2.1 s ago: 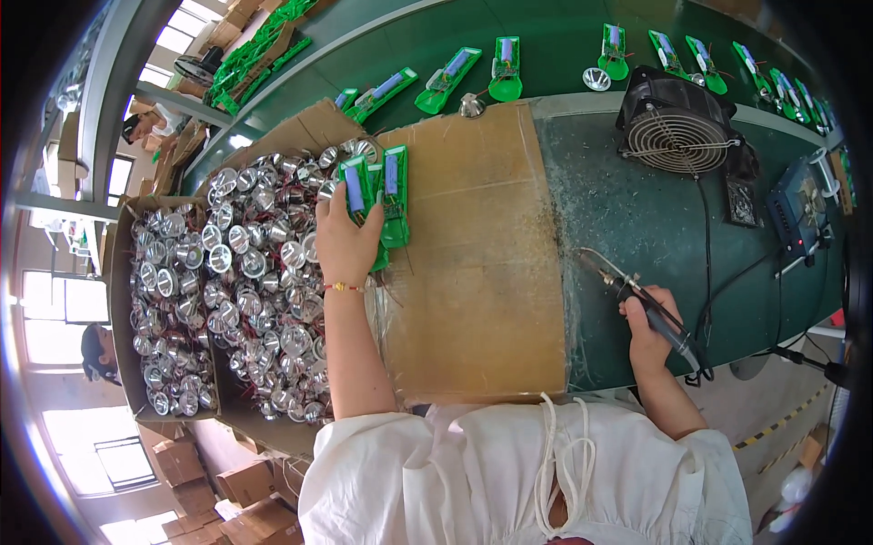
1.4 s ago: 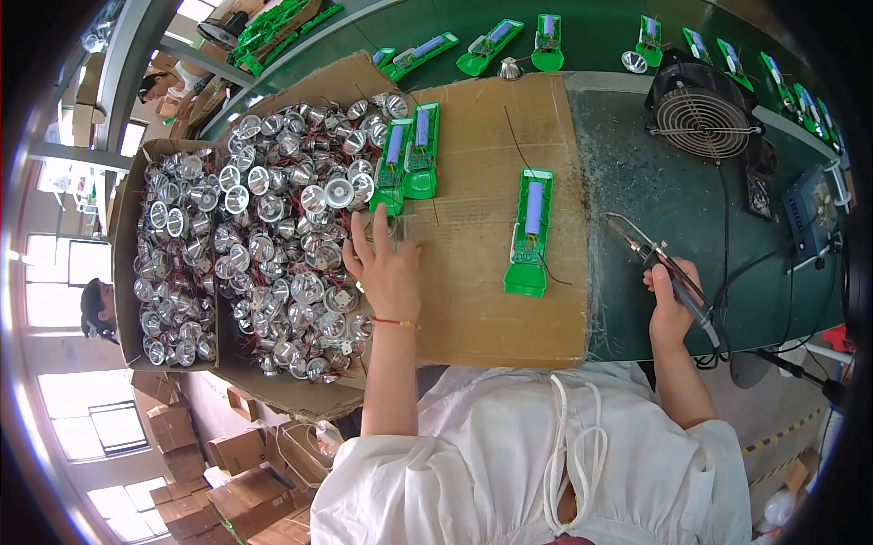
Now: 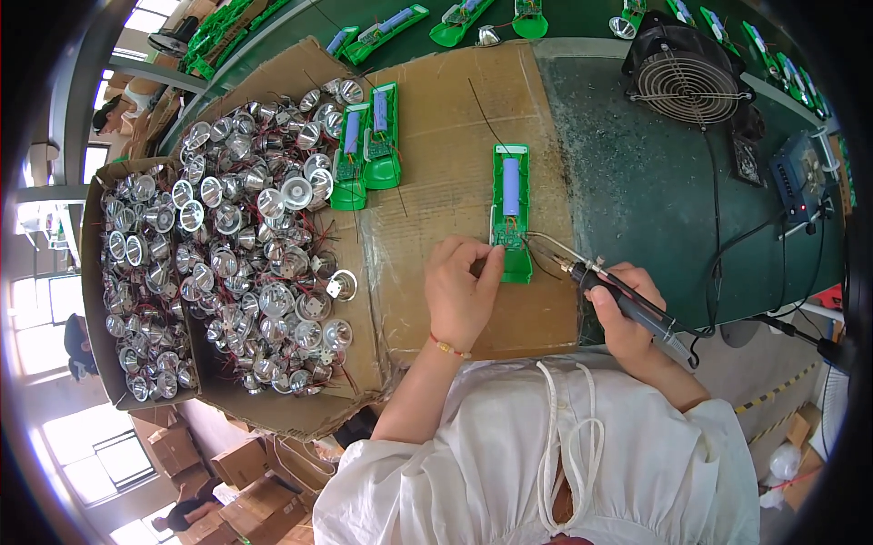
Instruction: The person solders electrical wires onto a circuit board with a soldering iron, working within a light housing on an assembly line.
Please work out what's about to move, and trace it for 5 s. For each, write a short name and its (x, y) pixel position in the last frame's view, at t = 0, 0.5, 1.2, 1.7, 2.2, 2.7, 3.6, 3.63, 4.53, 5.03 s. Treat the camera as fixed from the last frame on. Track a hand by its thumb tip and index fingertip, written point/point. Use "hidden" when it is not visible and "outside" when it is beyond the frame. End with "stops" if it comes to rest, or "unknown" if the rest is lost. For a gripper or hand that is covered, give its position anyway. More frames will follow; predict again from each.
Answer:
soldering iron: (621, 298) (614, 283) (633, 289) (544, 225) (540, 235) (657, 266) (670, 261) (672, 264) stops
green light housing with battery: (511, 214) (511, 214) (511, 214) (515, 213) (514, 210) (579, 76) (602, 1) stops
green light housing with battery: (461, 18) (461, 18) (461, 18) (461, 18) (461, 18) (461, 18) (506, 18) (499, 28) (513, 189) (513, 189)
silver reflector with wires: hidden hidden (478, 301) (481, 299) hidden hidden (567, 20) stops
silver reflector with wires: hidden hidden hidden hidden hidden hidden hidden hidden (322, 195) (348, 220)
left hand: (497, 248)/(490, 255) (497, 253)/(491, 257) (498, 253)/(491, 259) (499, 247)/(492, 237) (494, 258)/(493, 237) (537, 108)/(527, 119) (485, 59)/(462, 29) (496, 74)/(469, 39) (338, 205)/(319, 181) (362, 232)/(336, 215)
right hand: (593, 287)/(603, 276) (580, 273)/(589, 266) (605, 278)/(613, 265) (522, 247)/(531, 199) (515, 245)/(531, 200) (638, 255)/(650, 236) (644, 256)/(649, 239) (650, 253)/(654, 236) (655, 236)/(657, 219) (656, 239)/(659, 221)

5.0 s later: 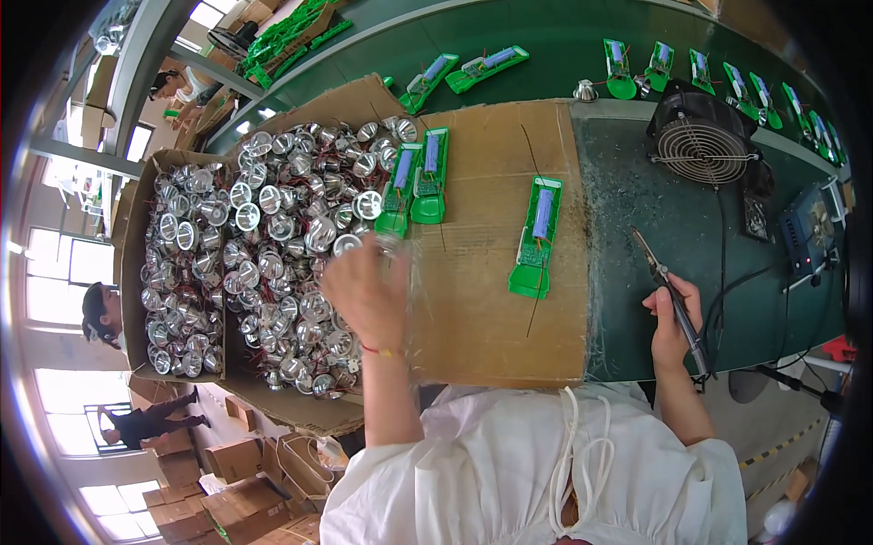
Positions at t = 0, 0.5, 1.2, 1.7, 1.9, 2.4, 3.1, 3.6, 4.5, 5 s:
soldering iron: (679, 308) (676, 323) (624, 324) (628, 317) (633, 317) (632, 323) (621, 311) (655, 325) stops
green light housing with battery: (537, 237) (537, 237) (537, 237) (537, 237) (537, 237) (537, 237) (537, 237) (534, 235) (594, 69) (614, 50)
green light housing with battery: (487, 68) (487, 68) (487, 68) (487, 68) (487, 68) (487, 68) (487, 68) (487, 68) (487, 68) (533, 71)
silver reflector with wires: (386, 249) hidden hidden hidden hidden (500, 286) (508, 293) (513, 297) (576, 125) (590, 69)
left hand: (397, 261)/(376, 243) (485, 302)/(479, 271) (521, 279)/(516, 280) (522, 277)/(516, 278) (522, 277)/(516, 278) (503, 280)/(499, 276) (515, 270)/(510, 276) (514, 270)/(508, 274) (583, 100)/(546, 102) (517, 99)/(517, 65)
right hand: (661, 287)/(666, 272) (658, 299)/(665, 279) (593, 313)/(602, 297) (596, 302)/(604, 298) (606, 305)/(614, 297) (602, 310)/(610, 303) (594, 297)/(601, 295) (632, 307)/(636, 301) (625, 315)/(634, 304) (633, 308)/(640, 304)

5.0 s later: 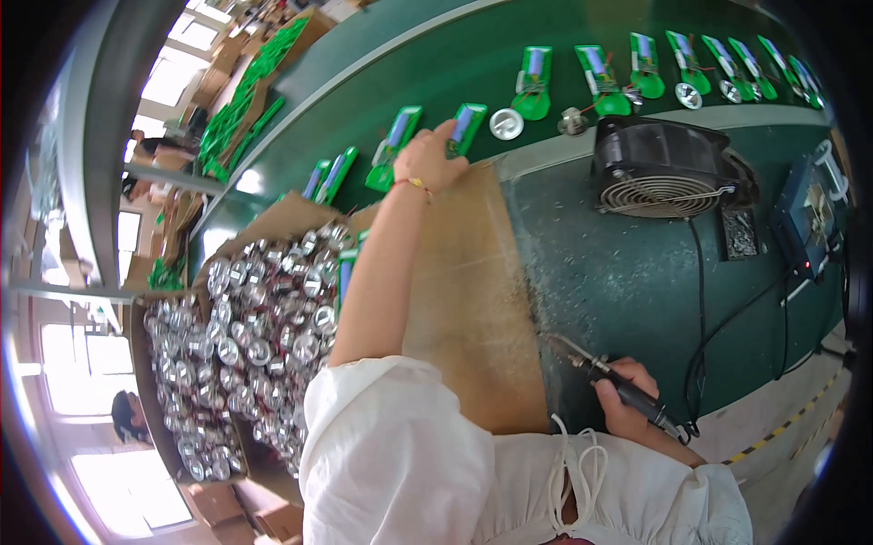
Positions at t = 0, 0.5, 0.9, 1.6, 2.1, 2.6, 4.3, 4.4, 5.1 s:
soldering iron: (632, 394) (644, 379) (642, 376) (576, 402) (576, 399) (585, 392) (586, 387) (590, 389) (631, 387)
green light housing with battery: (465, 132) (504, 122) stops
green light housing with battery: (394, 147) (394, 147) (394, 147) (394, 147) (394, 147) (394, 147) (394, 147) (394, 147) (447, 118)
silver reflector with wires: hidden hidden hidden hidden hidden hidden (445, 421) (445, 421) (478, 142)
left hand: (460, 162)/(453, 121) (343, 293)/(330, 288) (329, 276)/(326, 276) (462, 362)/(459, 363) (475, 362)/(469, 364) (475, 359)/(469, 364) (472, 354)/(467, 360) (470, 353)/(465, 360) (471, 139)/(455, 134)
right hand: (602, 379)/(611, 372) (616, 363)/(622, 355) (617, 359)/(622, 353) (543, 393)/(550, 379) (542, 391)/(551, 380) (553, 381)/(559, 372) (556, 377)/(561, 365) (561, 378)/(566, 365) (595, 371)/(604, 361)

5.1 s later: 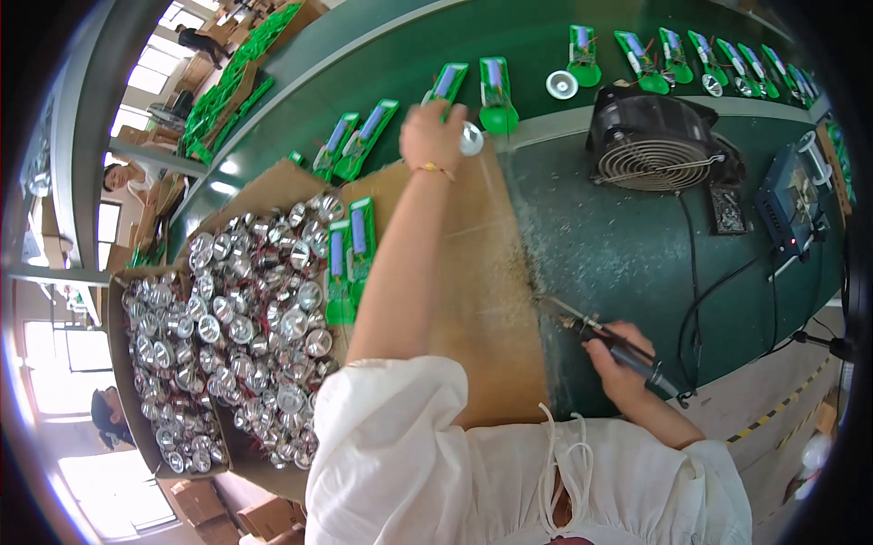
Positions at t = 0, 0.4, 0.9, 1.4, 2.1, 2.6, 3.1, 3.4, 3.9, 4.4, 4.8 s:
soldering iron: (628, 354) (629, 360) (631, 337) (634, 336) (564, 363) (581, 365) (596, 371) (595, 370) (584, 375) (570, 370) (590, 364)
green light housing with battery: (443, 91) (440, 123) (462, 308) (462, 308) (462, 308) (462, 308) (463, 308) (468, 303) stops
silver reflector with wires: hidden hidden hidden (380, 384) (448, 398) (447, 395) (439, 393) (433, 391) (424, 389) (437, 387) (449, 385)
left hand: (462, 115)/(446, 111) (443, 157)/(418, 140) (312, 289)/(277, 289) (391, 347)/(391, 345) (457, 339)/(452, 341) (458, 336)/(454, 342) (477, 366)/(469, 357) (478, 361)/(474, 353) (461, 362)/(454, 360) (470, 342)/(465, 342) (469, 341)/(464, 342)
right hand: (591, 339)/(599, 329) (589, 340)/(596, 331) (603, 323)/(606, 314) (606, 320)/(607, 311) (529, 358)/(537, 346) (548, 356)/(555, 346) (567, 360)/(572, 350) (562, 363)/(569, 351) (550, 368)/(557, 357) (537, 363)/(545, 357) (562, 355)/(568, 345)

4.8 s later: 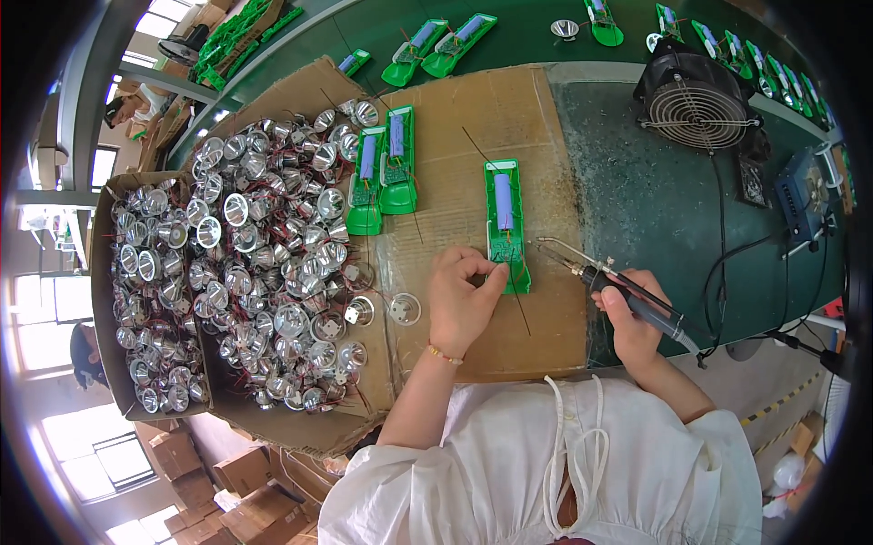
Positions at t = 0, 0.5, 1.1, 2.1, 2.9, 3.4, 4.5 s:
soldering iron: (633, 300) (663, 289) (657, 301) (668, 287) (608, 317) (611, 309) (617, 300)
green light housing with battery: (506, 226) (509, 212) (616, 22) stops
green light housing with battery: (460, 44) (460, 44) (476, 39) (563, 17) stops
silver reflector with wires: (495, 302) (511, 300) (595, 50) stops
silver reflector with wires: (404, 309) (404, 309) hidden (450, 311) hidden hidden hidden
left hand: (501, 269)/(495, 270) (495, 251)/(487, 256) (461, 73)/(446, 77) (451, 277)/(447, 271) (484, 278)/(476, 283) stops
right hand: (606, 287)/(610, 279) (639, 274)/(644, 269) (620, 282)/(629, 273) (643, 265)/(644, 258) (572, 309)/(582, 298) (581, 295)/(587, 290) (591, 286)/(593, 278)

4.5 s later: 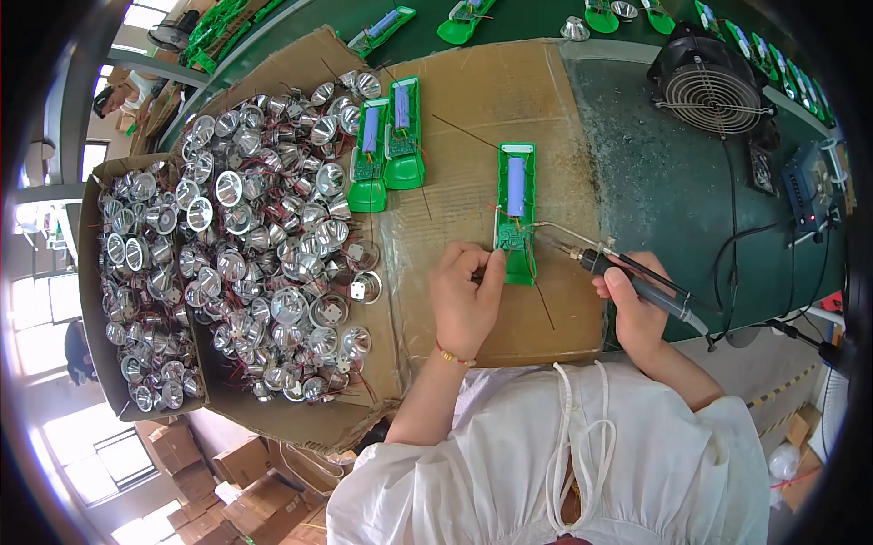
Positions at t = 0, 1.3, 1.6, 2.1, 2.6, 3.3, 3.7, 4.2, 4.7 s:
soldering iron: (636, 282) (662, 277) (668, 267) (675, 266) (682, 275) (619, 267) (619, 266) (625, 267) (615, 260)
green light housing with battery: (467, 16) (492, 71) (499, 186) stops
left hand: (500, 252)/(493, 262) (501, 112)/(481, 81) (359, 204)/(306, 203) (417, 246)/(411, 240) (470, 266)/(455, 228) (489, 232)/(481, 234) (493, 235)/(485, 236) (493, 233)/(485, 237) (490, 222)/(483, 233)
right hand: (609, 267)/(610, 259) (632, 260)/(640, 251) (637, 249)/(644, 244) (649, 245)/(652, 240) (653, 248)/(656, 240) (583, 258)/(588, 247) (578, 253)/(587, 245) (587, 251)/(595, 243) (576, 248)/(584, 239)

